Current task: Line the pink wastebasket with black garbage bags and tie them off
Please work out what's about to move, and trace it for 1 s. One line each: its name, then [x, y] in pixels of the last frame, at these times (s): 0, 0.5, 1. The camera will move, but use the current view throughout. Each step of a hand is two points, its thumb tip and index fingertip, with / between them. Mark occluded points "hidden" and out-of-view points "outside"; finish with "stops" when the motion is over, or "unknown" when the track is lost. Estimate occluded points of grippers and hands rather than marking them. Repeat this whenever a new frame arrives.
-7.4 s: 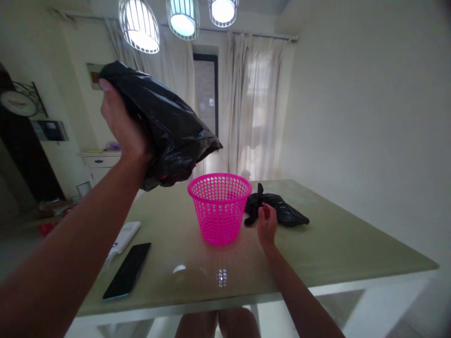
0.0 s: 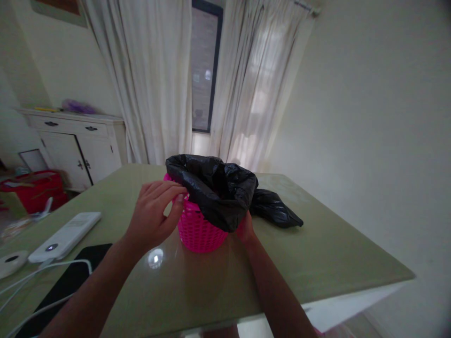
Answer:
left hand: [180, 199]/[188, 197] [188, 190]/[200, 182] [177, 199]/[177, 203]

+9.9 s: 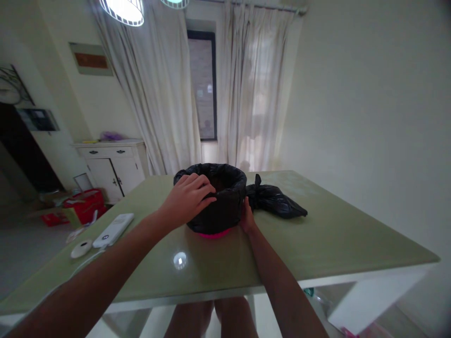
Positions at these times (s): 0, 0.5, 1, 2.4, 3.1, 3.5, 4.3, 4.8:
pink plastic wastebasket: [213, 210] [213, 210] [213, 210] [213, 210] [210, 219] [210, 223] [209, 228] [209, 228]
open black garbage bag: [214, 197] [214, 190] [215, 158] [137, 197] stops
knotted black garbage bag: [277, 201] [277, 201] [277, 201] [273, 201] [279, 141] [213, 149] [210, 200] [211, 198]
left hand: [217, 200]/[216, 193] [212, 159]/[211, 161] [208, 132]/[205, 117] [179, 199]/[181, 189] [197, 214]/[199, 223] [198, 215]/[201, 218] [189, 185]/[192, 188] [193, 180]/[190, 189]

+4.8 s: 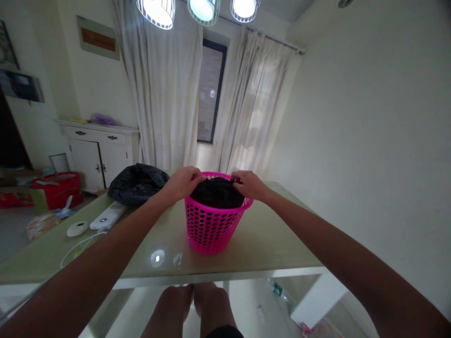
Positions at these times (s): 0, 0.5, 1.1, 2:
left hand: [206, 177]/[201, 184] [200, 165]/[198, 170] [218, 168]/[216, 172] [161, 179]/[160, 166]
right hand: [233, 183]/[229, 183] [231, 179]/[233, 184] [231, 172]/[228, 173] [265, 225]/[262, 218]

